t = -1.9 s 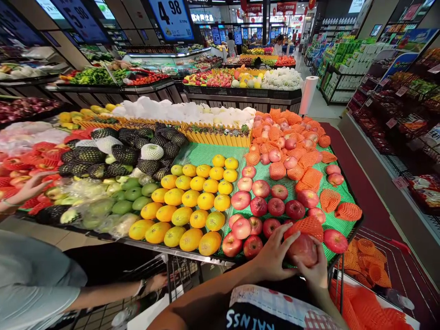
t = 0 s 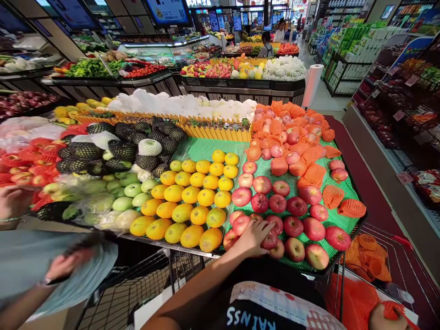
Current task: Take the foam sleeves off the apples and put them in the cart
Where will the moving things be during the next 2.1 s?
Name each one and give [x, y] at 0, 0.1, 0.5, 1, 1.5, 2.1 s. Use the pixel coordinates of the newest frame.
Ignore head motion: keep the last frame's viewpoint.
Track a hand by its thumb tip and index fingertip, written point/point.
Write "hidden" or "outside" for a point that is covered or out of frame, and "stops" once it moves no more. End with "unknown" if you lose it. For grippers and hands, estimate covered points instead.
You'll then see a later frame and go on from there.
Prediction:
red-yellow apple: [269, 238] [269, 237] [265, 232] [264, 231] stops
left hand: [267, 254]/[276, 226] [266, 253]/[273, 226] [265, 248]/[271, 226] [265, 250]/[269, 220] [255, 221]/[255, 205] [242, 237]/[248, 220]

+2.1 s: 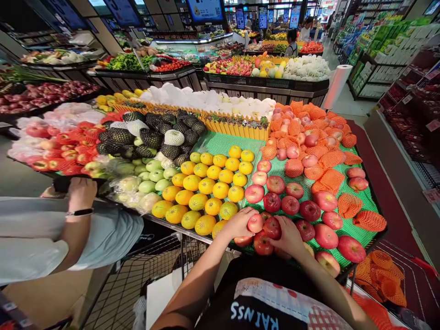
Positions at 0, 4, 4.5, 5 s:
bunch of orange foam sleeves: [359, 214] [354, 192] [399, 219] outside
left hand: [253, 233]/[259, 218] [252, 205]/[257, 202] stops
right hand: [270, 239]/[271, 218] [343, 193]/[339, 192] unknown

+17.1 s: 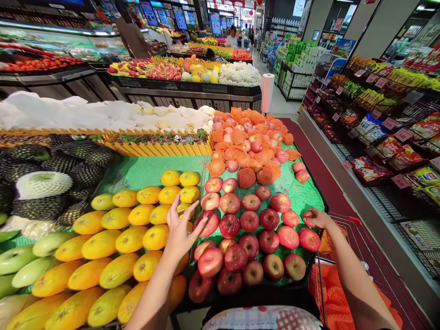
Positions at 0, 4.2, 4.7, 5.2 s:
large red apple: hidden [260, 253] [286, 268] [276, 259]
left hand: [204, 217]/[200, 202] [263, 271]/[256, 232] [274, 291]/[296, 261] [273, 293]/[272, 233]

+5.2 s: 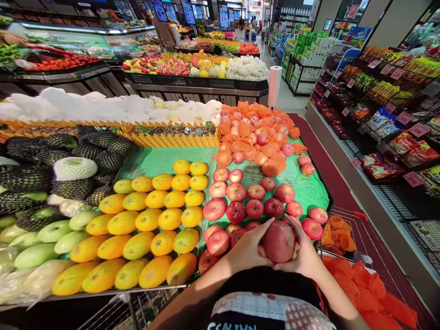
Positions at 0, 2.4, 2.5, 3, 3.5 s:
apple in orange foam sleeve: [273, 166] [270, 163] [272, 165] [281, 168] [260, 210]
left hand: [275, 270]/[275, 218] [240, 234]/[240, 213] [239, 233]/[239, 213] [243, 230]/[243, 210] [263, 211]/[257, 195]
right hand: [273, 270]/[283, 221] [264, 168]/[266, 164] [269, 168]/[271, 163] [278, 173]/[286, 165] [285, 204]/[276, 204]

